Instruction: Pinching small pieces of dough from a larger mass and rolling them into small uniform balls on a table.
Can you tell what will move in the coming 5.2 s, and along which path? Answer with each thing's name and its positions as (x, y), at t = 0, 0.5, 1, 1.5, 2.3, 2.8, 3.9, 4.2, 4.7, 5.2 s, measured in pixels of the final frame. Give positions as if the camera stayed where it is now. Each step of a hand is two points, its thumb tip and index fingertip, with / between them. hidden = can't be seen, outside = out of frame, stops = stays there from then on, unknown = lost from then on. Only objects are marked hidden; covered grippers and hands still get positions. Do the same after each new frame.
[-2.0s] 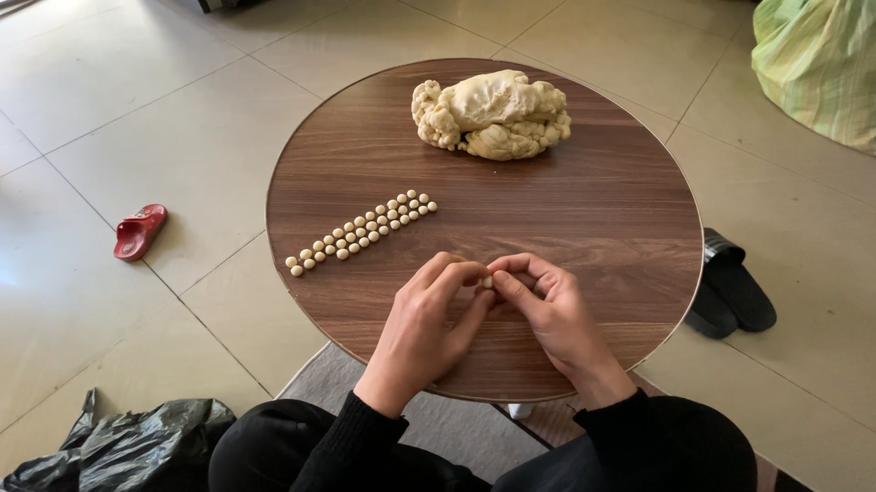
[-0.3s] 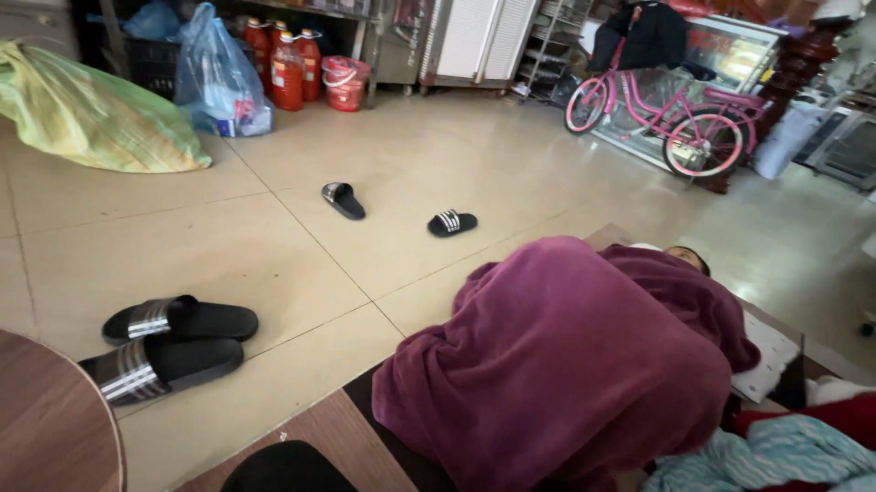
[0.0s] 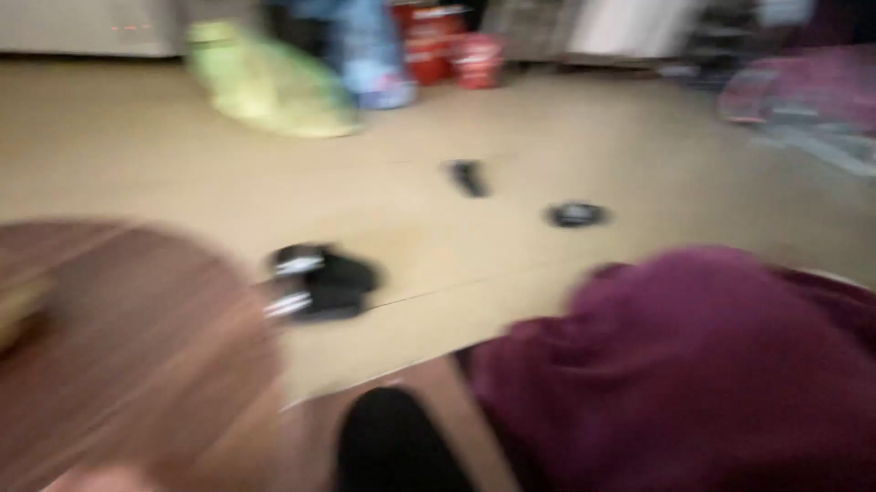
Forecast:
left hand: (181, 466)/(183, 440) outside outside outside outside outside outside outside outside outside
right hand: (116, 474)/(119, 452) outside outside outside outside outside outside outside outside outside

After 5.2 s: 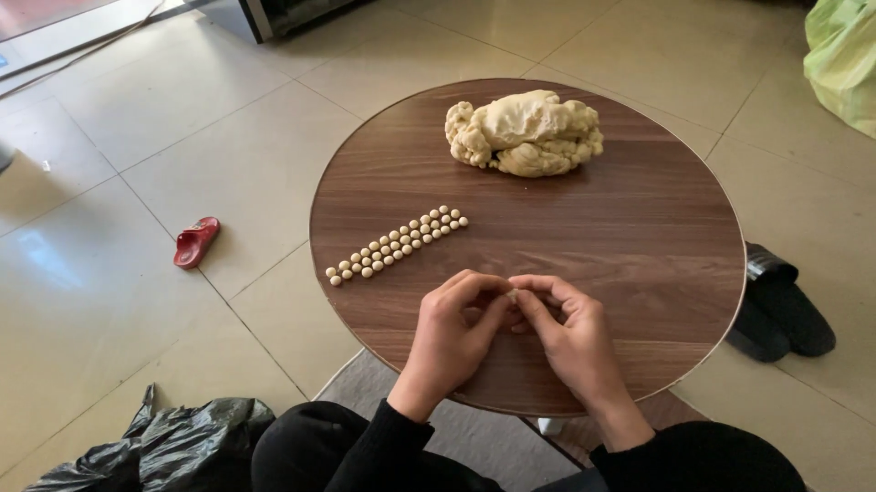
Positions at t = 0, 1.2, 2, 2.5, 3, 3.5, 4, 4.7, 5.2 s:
small dough ball: (512, 294) (480, 282) (497, 287) (509, 291) (514, 295) stops
small dough scrap: hidden (515, 293) (501, 312) stops
left hand: (507, 300)/(511, 287) (475, 278)/(477, 273) (496, 294)/(502, 287) (502, 296)/(506, 297) (509, 300)/(512, 291) (502, 301)/(508, 296) stops
right hand: (520, 289)/(509, 280) (522, 292)/(512, 299) (508, 289)/(499, 278) (513, 291)/(500, 289) (519, 293)/(510, 288) (516, 300)/(506, 290) (517, 298)/(511, 288) stops

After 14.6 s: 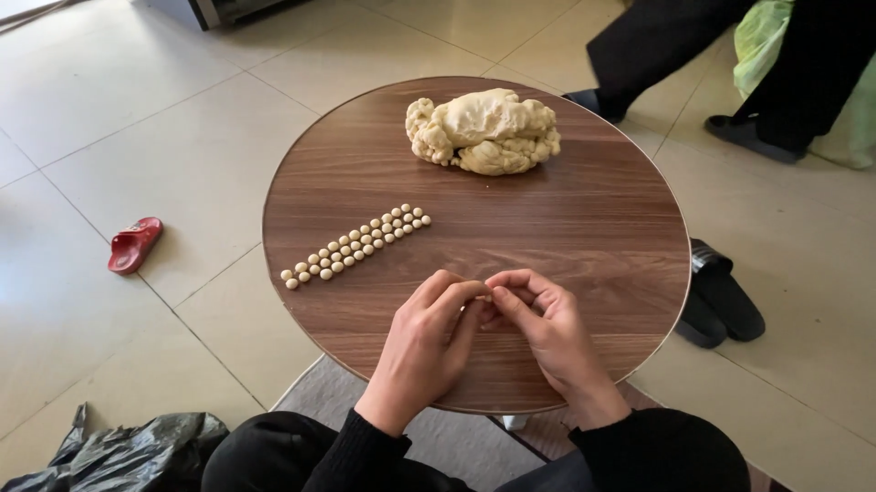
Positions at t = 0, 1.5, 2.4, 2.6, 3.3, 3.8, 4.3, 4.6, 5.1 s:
small dough ball: (487, 295) (315, 277) stops
small dough scrap: (464, 308) (464, 308) (464, 308) (464, 308) (499, 220) hidden hidden hidden hidden
small dough piece: hidden hidden hidden hidden hidden hidden hidden (465, 240) (457, 277)
left hand: (477, 302)/(487, 296) (308, 287)/(310, 279) (303, 288)/(304, 273) (349, 290)/(361, 281) (470, 313)/(464, 320) (451, 286)/(458, 284) (447, 280)/(452, 279) (433, 268)/(444, 259) (456, 281)/(465, 263)
right hand: (494, 290)/(488, 289) (490, 294)/(478, 291) (491, 293)/(478, 291) (530, 269)/(520, 271) (501, 214)/(493, 211) (482, 109)/(484, 117) (493, 112)/(498, 121) (469, 240)/(465, 240) (464, 281)/(456, 275)

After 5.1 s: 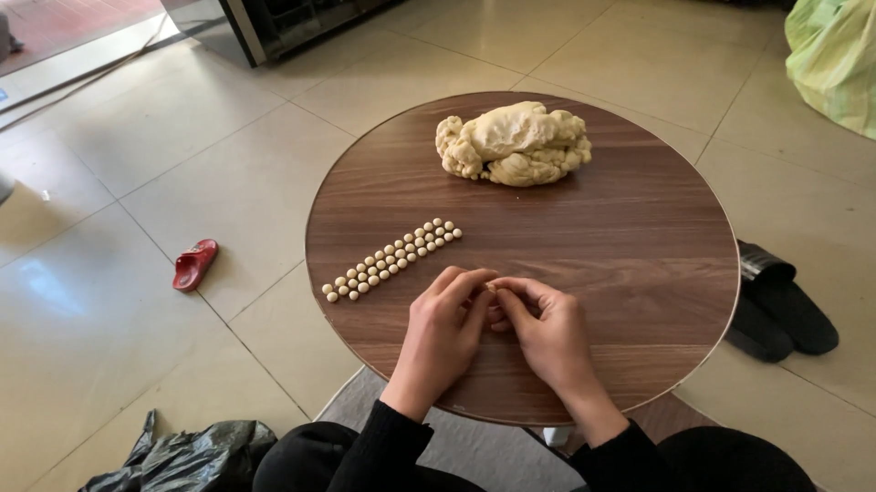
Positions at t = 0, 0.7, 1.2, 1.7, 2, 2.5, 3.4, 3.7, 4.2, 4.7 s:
small dough piece: (490, 287) (492, 290) (498, 294) (496, 300) (501, 298) (497, 295) (499, 301) stops
left hand: (488, 291)/(497, 273) (486, 292)/(482, 286) (486, 297)/(500, 286) (488, 296)/(495, 286) (496, 303)/(504, 288) (489, 300)/(498, 284) (492, 303)/(499, 295) stops

